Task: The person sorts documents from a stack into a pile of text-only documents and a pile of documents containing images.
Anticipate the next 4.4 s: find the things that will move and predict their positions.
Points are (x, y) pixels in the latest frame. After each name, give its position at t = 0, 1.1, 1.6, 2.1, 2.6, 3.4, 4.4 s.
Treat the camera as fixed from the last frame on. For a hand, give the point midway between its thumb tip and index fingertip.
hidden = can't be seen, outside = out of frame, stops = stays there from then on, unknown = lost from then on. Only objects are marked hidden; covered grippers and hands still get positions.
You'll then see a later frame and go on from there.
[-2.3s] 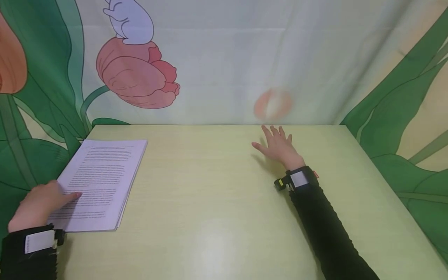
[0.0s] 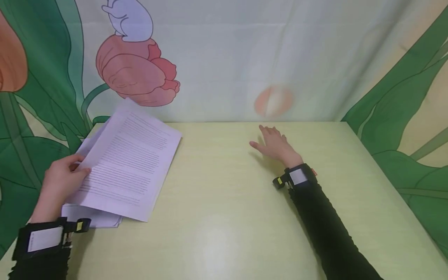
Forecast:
printed paper document: (127, 162) (215, 140) (238, 152) (252, 163) (260, 168) stops
left hand: (94, 164) (177, 150) (201, 156) (218, 158) (231, 170) (236, 182) (234, 179)
right hand: (254, 134) (245, 138) (263, 142) (274, 147) (284, 160) (289, 165) (264, 174)

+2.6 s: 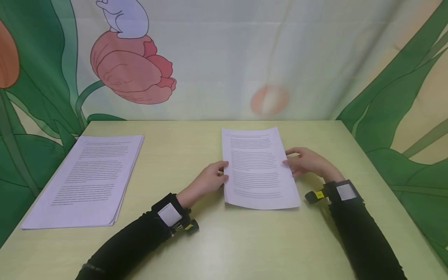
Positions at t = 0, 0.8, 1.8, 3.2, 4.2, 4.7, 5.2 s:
printed paper document: (91, 178) (91, 178) (91, 178) (91, 178) (93, 178) (82, 174) (77, 151)
left hand: (227, 168) (233, 180) (230, 177) (70, 195) (48, 189) (40, 179) (36, 161)
right hand: (281, 158) (285, 163) (260, 172) (260, 173) unknown

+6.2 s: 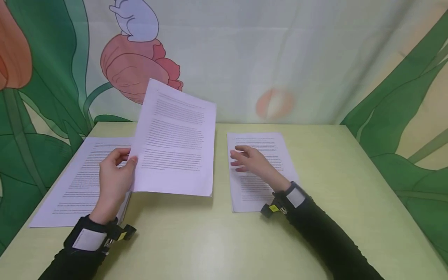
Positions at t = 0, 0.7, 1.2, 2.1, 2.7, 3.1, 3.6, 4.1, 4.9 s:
printed paper document: (176, 140) (194, 154) (194, 166) (195, 171) stops
left hand: (137, 153) (159, 161) (164, 172) (167, 184) (172, 188) (173, 189) (173, 187) (111, 154) (70, 203)
right hand: (231, 150) (220, 165) (222, 173) (228, 178) (228, 179) (227, 176) (209, 192) (209, 193) unknown

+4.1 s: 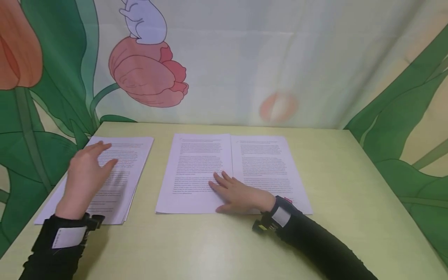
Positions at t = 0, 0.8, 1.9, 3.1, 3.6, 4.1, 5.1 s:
printed paper document: (105, 178) (105, 178) (104, 177) (150, 139) (214, 147) (216, 139) (222, 151)
left hand: (117, 154) (75, 201) (62, 192) (111, 155) (168, 154) (175, 153) (187, 161)

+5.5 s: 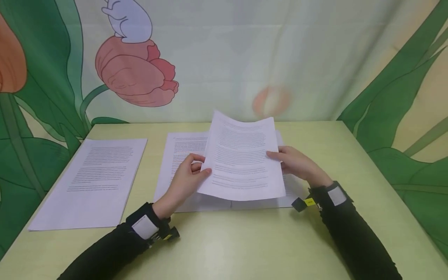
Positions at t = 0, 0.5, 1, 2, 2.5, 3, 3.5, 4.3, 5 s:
printed paper document: (242, 158) (263, 166) stops
left hand: (208, 165) (231, 175) (234, 183) (236, 187) (236, 191) (229, 181) (142, 164) (67, 206) (65, 204)
right hand: (262, 151) (281, 157) (289, 162) (290, 164) (286, 162) (267, 173) unknown

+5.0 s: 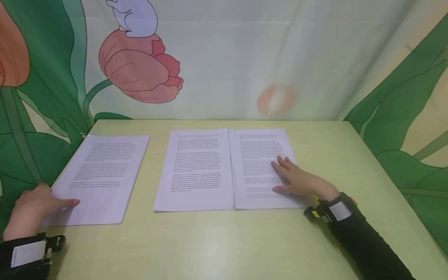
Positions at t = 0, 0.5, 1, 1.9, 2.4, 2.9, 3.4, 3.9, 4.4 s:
half-page printed paper document: (99, 177) (97, 177) (114, 168) (149, 149) (219, 157) (211, 144) (201, 154) (199, 160) (196, 162)
left hand: (67, 199) (56, 200) unknown

